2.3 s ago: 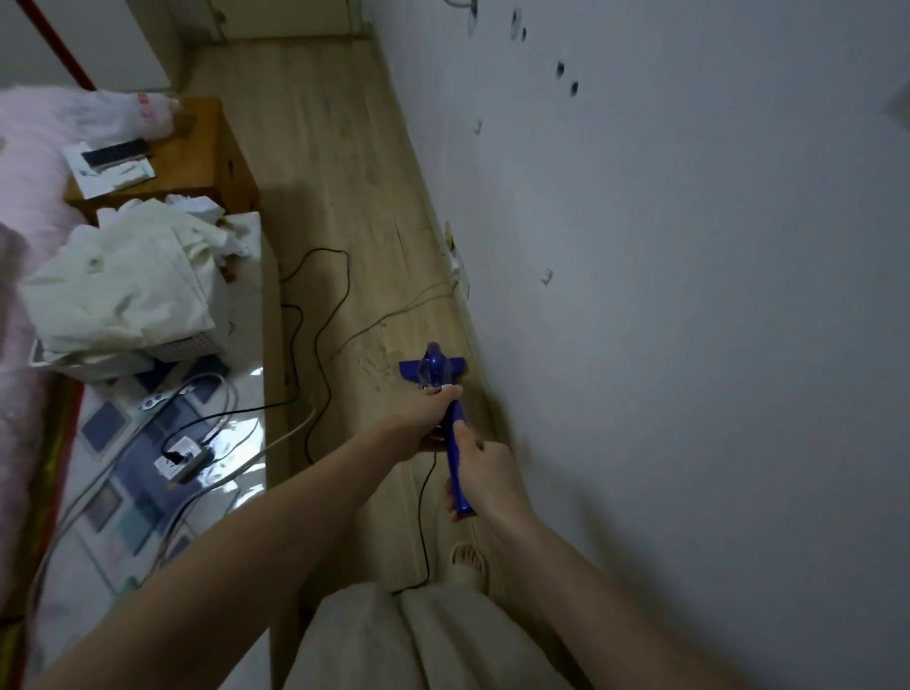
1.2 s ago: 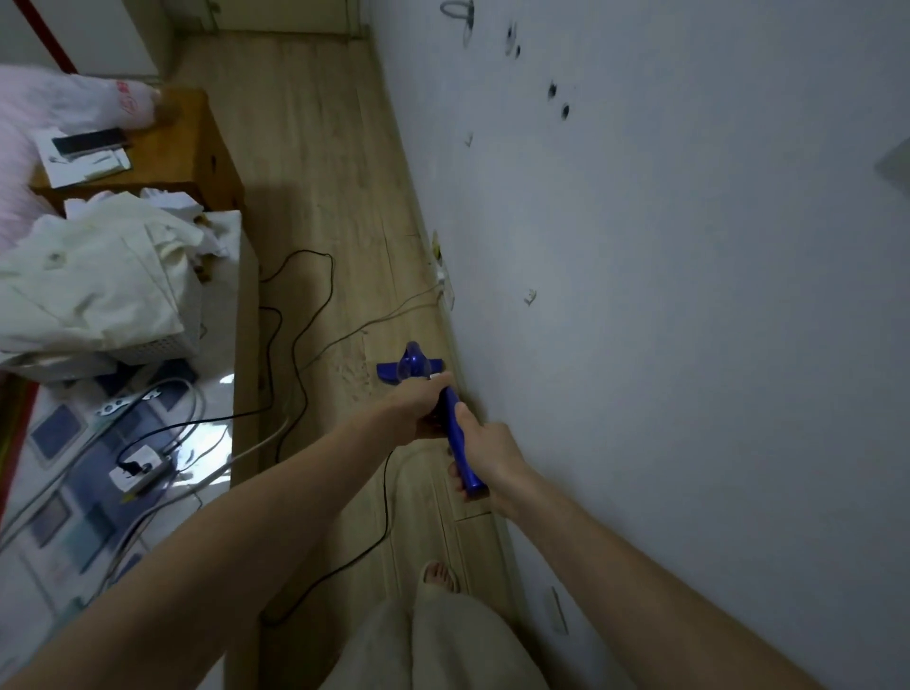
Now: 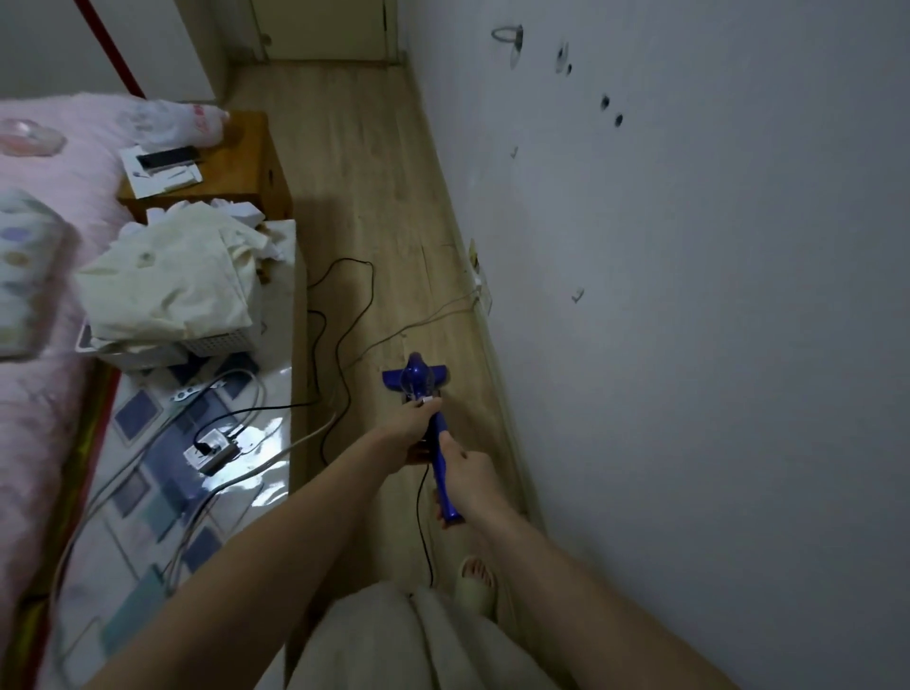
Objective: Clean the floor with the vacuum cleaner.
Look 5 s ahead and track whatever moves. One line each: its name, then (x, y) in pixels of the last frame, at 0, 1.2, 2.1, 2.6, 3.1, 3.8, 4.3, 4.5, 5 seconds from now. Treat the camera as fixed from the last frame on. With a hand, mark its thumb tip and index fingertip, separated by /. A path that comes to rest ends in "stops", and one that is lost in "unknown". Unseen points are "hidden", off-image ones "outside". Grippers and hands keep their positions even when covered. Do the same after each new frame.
blue stick vacuum cleaner: (417, 381) (432, 300) (435, 328) (470, 466) (437, 468) (459, 303) (454, 296) (441, 325) (428, 465)
left hand: (445, 401)/(443, 417) (463, 317)/(467, 330) (467, 344)/(469, 359) (474, 433)/(477, 457) (453, 451)/(449, 474) (486, 325)/(484, 335) (473, 318)/(473, 331) (465, 342)/(463, 357) (430, 436)/(431, 463)
right hand: (444, 432)/(437, 466) (470, 331)/(466, 364) (474, 364)/(470, 400) (485, 450)/(485, 504) (444, 485)/(441, 516) (493, 341)/(487, 375) (475, 337)/(468, 372) (467, 361)/(462, 397) (437, 456)/(446, 516)

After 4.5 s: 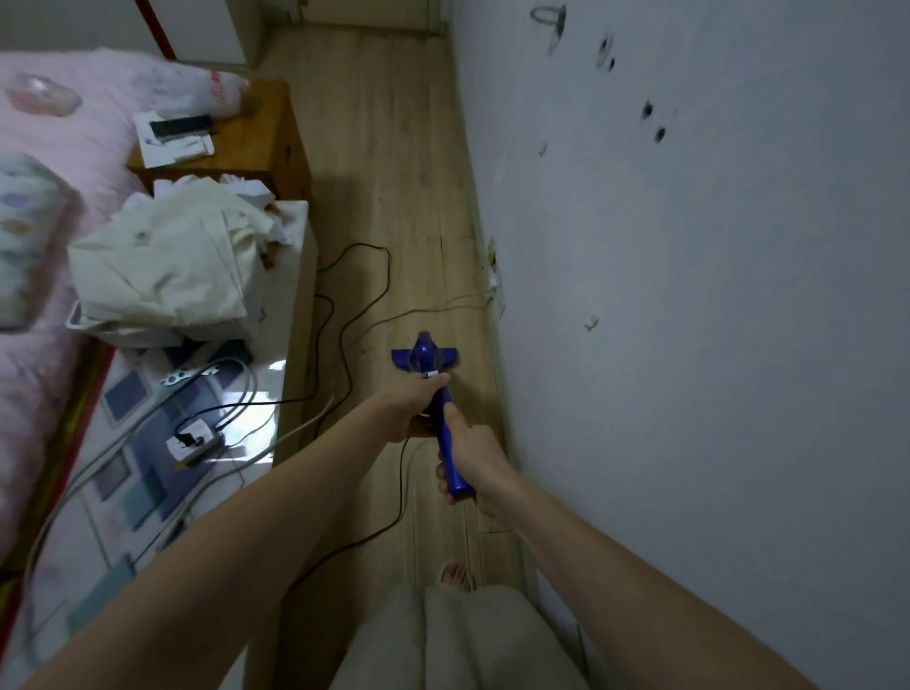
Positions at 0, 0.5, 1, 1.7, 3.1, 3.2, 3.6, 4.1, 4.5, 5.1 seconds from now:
blue stick vacuum cleaner: (425, 359) (381, 537) (307, 478) (337, 345) (344, 366) (342, 387) (366, 513) (389, 507) (342, 391) (356, 322)
left hand: (451, 380)/(448, 393) (389, 500)/(387, 531) (380, 481)/(375, 502) (379, 363)/(383, 374) (403, 386)/(405, 404) (405, 402)/(407, 417) (386, 490)/(386, 503) (404, 481)/(406, 506) (390, 398)/(389, 419) (401, 344)/(402, 360)
right hand: (448, 405)/(440, 442) (389, 534)/(395, 597) (380, 512)/(383, 559) (389, 386)/(393, 428) (403, 404)/(416, 438) (404, 417)/(417, 453) (379, 503)/(384, 563) (402, 506)/(408, 558) (390, 420)/(401, 451) (404, 365)/(414, 401)

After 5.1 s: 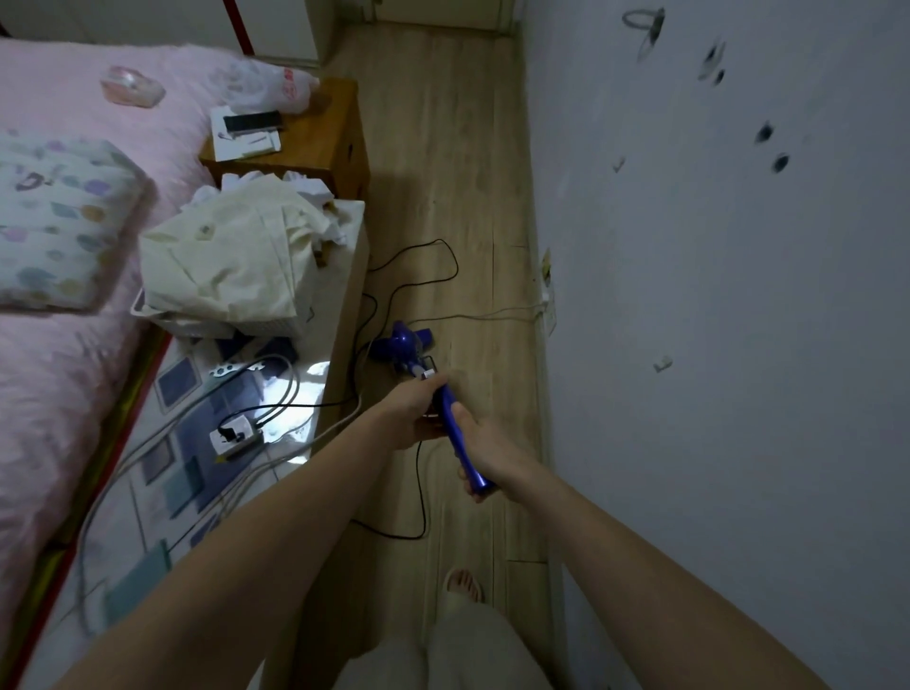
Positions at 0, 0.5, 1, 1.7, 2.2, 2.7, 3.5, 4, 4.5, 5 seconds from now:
blue stick vacuum cleaner: (407, 349) (396, 467) (404, 612) (431, 401) (447, 357) (429, 482) (440, 588) (478, 418) (501, 350) (530, 467)
left hand: (453, 378)/(452, 393) (470, 471)/(463, 492) (429, 575)/(421, 597) (468, 423)/(460, 442) (496, 398)/(495, 410) (508, 500)/(501, 517) (466, 555)/(455, 583) (501, 471)/(498, 482) (531, 393)/(527, 400) (541, 448)/(538, 465)
right hand: (454, 403)/(460, 439) (463, 499)/(471, 523) (406, 620)/(412, 649) (462, 454)/(463, 483) (498, 426)/(493, 459) (503, 530)/(505, 570) (444, 604)/(442, 623) (490, 512)/(474, 540) (529, 419)/(518, 444) (554, 467)/(551, 516)

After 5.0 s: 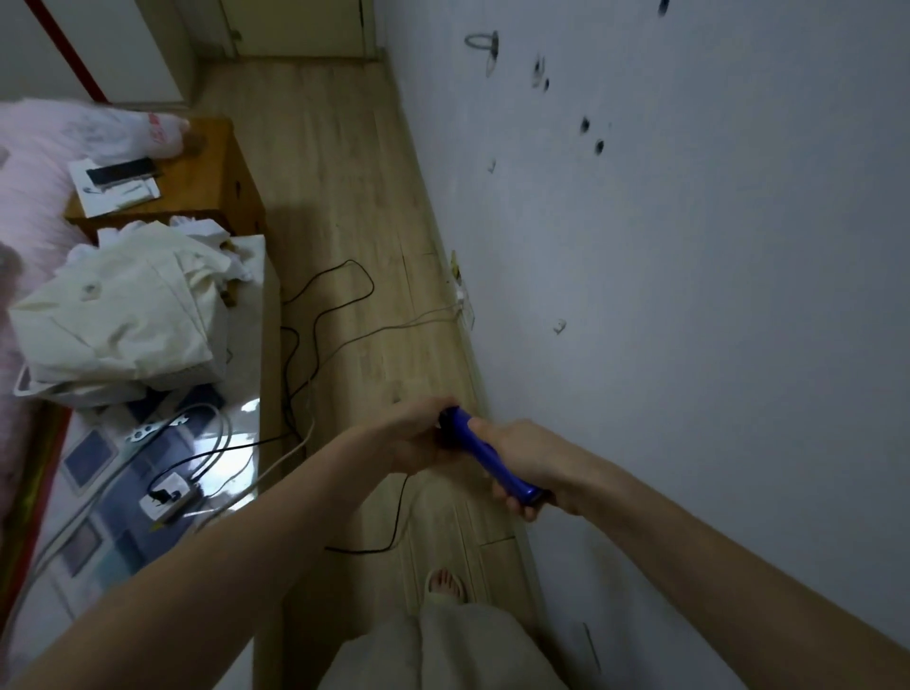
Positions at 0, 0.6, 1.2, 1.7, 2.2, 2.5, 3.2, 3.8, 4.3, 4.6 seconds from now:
blue stick vacuum cleaner: (456, 424) (377, 397) (359, 351) (375, 363) (369, 264) (383, 240) (412, 262) (430, 290) (416, 253) (406, 246)
left hand: (464, 407)/(464, 422) (432, 404)/(429, 421) (407, 350)/(407, 366) (432, 307)/(433, 329) (395, 215)/(397, 235) (405, 182)/(408, 201) (422, 155)/(425, 171) (405, 155)/(407, 173) (393, 118)/(397, 144) (392, 58)/(400, 81)
right hand: (472, 415)/(482, 459) (436, 423)/(439, 455) (411, 368)/(413, 390) (425, 321)/(429, 355) (383, 235)/(382, 273) (394, 200)/(393, 234) (415, 159)/(417, 190) (395, 146)/(398, 184) (379, 124)/(380, 159) (386, 59)/(387, 89)

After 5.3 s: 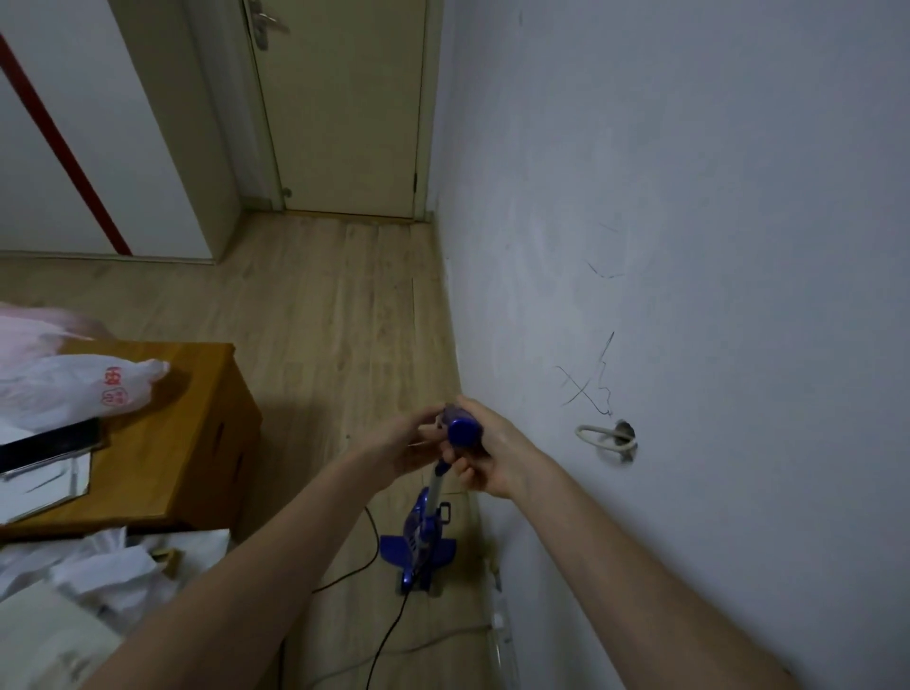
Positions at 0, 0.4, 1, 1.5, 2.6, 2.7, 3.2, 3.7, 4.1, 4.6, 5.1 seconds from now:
black power cord: (374, 558) (374, 558) (374, 558) (280, 623) outside outside outside outside outside outside outside
left hand: (448, 409)/(452, 425) (250, 592)/(255, 584) outside (249, 661)/(241, 649) outside outside outside outside outside outside outside
right hand: (451, 402)/(434, 441) (377, 540)/(367, 569) (295, 668)/(300, 668) (283, 642)/(286, 645) outside outside outside outside outside outside outside

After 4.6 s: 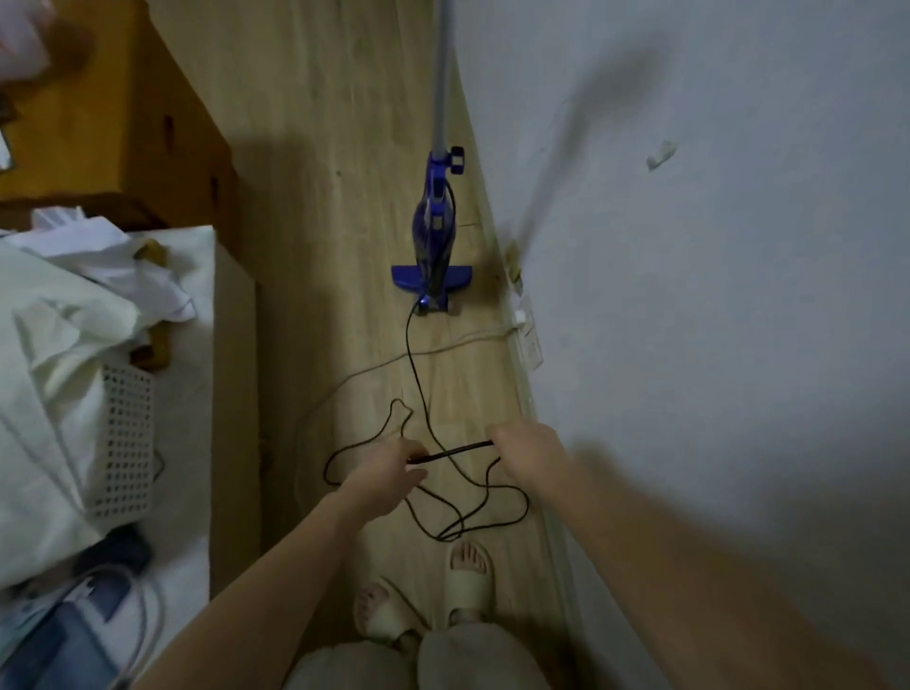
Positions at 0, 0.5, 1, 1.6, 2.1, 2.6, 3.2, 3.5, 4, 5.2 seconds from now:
blue stick vacuum cleaner: (435, 225) (435, 225) (435, 225) (435, 225) (442, 231) (466, 275) (443, 301) (443, 332) (433, 277) (417, 301)
black power cord: (446, 477) (419, 531) stops
left hand: (425, 466)/(427, 457) (395, 475)/(397, 469) (323, 231)/(341, 236) outside outside (517, 119)/(498, 169) (568, 380)/(543, 388) (599, 449)/(576, 472) (519, 351)/(505, 355) (508, 397)/(492, 399)
right hand: (511, 444)/(502, 448) (511, 453)/(509, 460) (534, 143)/(509, 187) outside outside (470, 144)/(471, 220) (591, 447)/(583, 583) (658, 574)/outside (516, 409)/(500, 507) (504, 444)/(473, 552)

